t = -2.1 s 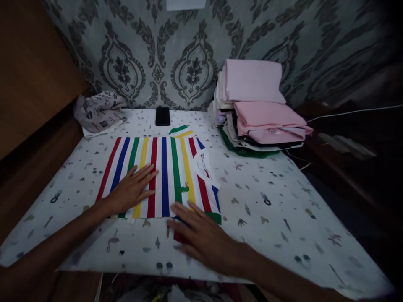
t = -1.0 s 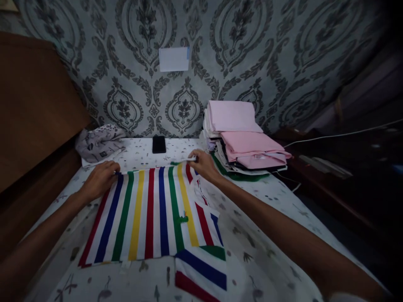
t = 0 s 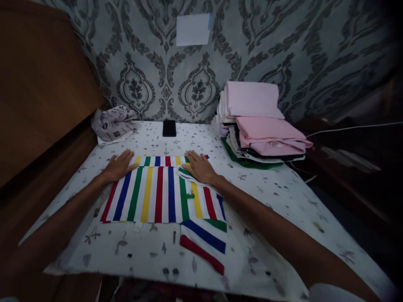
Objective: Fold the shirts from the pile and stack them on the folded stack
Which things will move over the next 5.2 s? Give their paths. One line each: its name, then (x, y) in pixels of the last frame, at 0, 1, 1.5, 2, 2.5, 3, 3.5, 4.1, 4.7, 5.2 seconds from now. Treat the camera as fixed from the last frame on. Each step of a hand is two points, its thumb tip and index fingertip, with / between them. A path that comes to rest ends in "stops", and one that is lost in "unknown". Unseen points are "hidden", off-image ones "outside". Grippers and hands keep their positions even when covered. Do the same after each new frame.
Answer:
multicolored striped shirt: (164, 191) (166, 189) (165, 186) (165, 178) stops
left hand: (137, 164)/(134, 154) (115, 206)/(117, 205) unknown
right hand: (182, 165)/(184, 155) (218, 233)/(210, 233) (211, 207)/(209, 209) (207, 182)/(209, 176) (204, 176)/(199, 174) (210, 175)/(203, 169) (191, 173)/(190, 163) (190, 175)/(190, 163) (182, 163)/(183, 155) (181, 163)/(182, 154)

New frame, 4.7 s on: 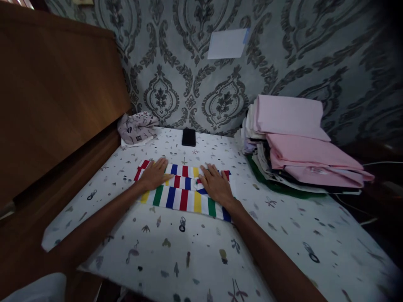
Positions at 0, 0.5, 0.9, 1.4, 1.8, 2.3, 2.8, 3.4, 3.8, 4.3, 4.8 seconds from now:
multicolored striped shirt: (183, 187) (183, 187) (183, 187) (183, 187) (183, 187) (183, 187) (183, 188) (199, 190) stops
left hand: (174, 174)/(169, 162) (158, 167)/(155, 157) (152, 160)/(150, 161) (158, 185)/(159, 172) (146, 184)/(146, 169) (142, 160)/(139, 161) unknown
right hand: (200, 175)/(201, 166) (200, 175)/(201, 166) (200, 179)/(199, 170) (200, 179)/(200, 170) (224, 179)/(224, 170) (135, 211)/(137, 202) (142, 193)/(139, 193) (182, 203)/(188, 202) (188, 200)/(192, 201) (202, 193)/(197, 185) (185, 176)/(180, 166)

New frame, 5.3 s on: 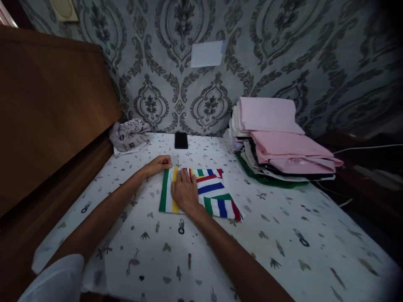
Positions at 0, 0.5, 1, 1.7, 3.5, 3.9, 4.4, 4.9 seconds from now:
multicolored striped shirt: (196, 192) (197, 192) (197, 192) (197, 192) (203, 193) (219, 195) (219, 189) (218, 192)
left hand: (174, 166)/(169, 166) (172, 165)/(169, 166) (161, 175)/(161, 177) (155, 220)/(166, 212) (186, 179)/(176, 175) (233, 186)/(227, 184) (226, 196)/(222, 180) (229, 202)/(226, 191)
right hand: (174, 182)/(177, 171) (172, 182)/(176, 171) (174, 182)/(175, 171) (169, 181)/(168, 173) unknown

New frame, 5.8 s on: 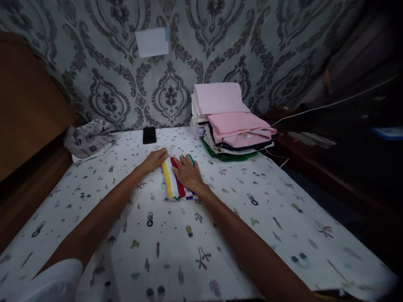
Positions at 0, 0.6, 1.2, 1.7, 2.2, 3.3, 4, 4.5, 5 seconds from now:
multicolored striped shirt: (180, 178) (178, 179) (180, 180) (182, 181) (183, 180) (252, 110) (245, 122) (242, 120) (241, 120)
left hand: (168, 156)/(165, 158) (170, 200)/(167, 197) (165, 202)/(168, 196) (165, 194)/(167, 195) (183, 187)/(174, 170) (229, 104)/(228, 100) (232, 149)/(236, 153) unknown
right hand: (173, 166)/(174, 158) (170, 166)/(169, 158) (166, 165)/(165, 158) (170, 161)/(167, 153) (182, 165)/(181, 156) (273, 110)/(276, 107) (222, 122)/(226, 113) (224, 115)/(222, 108) (140, 186)/(135, 183)

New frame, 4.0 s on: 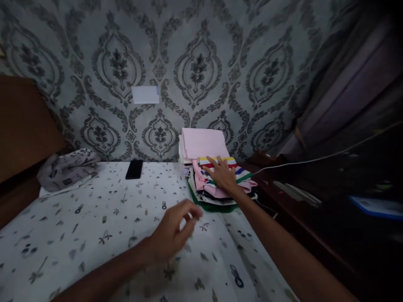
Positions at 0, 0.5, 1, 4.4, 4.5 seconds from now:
grey printed T-shirt: (68, 169) (68, 169) (68, 169) (85, 245) (90, 230)
right hand: (202, 168)/(207, 158) (202, 162)/(202, 155) (96, 242)/(93, 236) (107, 261)/(113, 237) (130, 225)/(135, 209)

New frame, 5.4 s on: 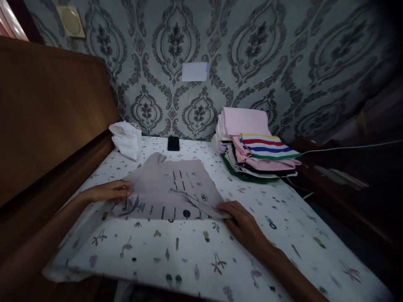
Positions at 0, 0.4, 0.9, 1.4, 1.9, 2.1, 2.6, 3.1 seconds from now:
grey printed T-shirt: (173, 191) (173, 195) (175, 195) (174, 176) (172, 174) (173, 175) (169, 195) (170, 193)
left hand: (134, 196)/(127, 197) (127, 210)/(125, 212) (151, 161)/(147, 163) (148, 137)/(150, 135) (157, 178)/(158, 172) (151, 178)/(152, 179) (123, 233)/(124, 237) (152, 182)/(153, 174)
right hand: (228, 215)/(217, 209) (233, 226)/(224, 225) (200, 166)/(202, 161) (205, 151)/(204, 152) (186, 186)/(189, 182) (209, 200)/(200, 194) (231, 226)/(224, 235) (234, 223)/(232, 235)

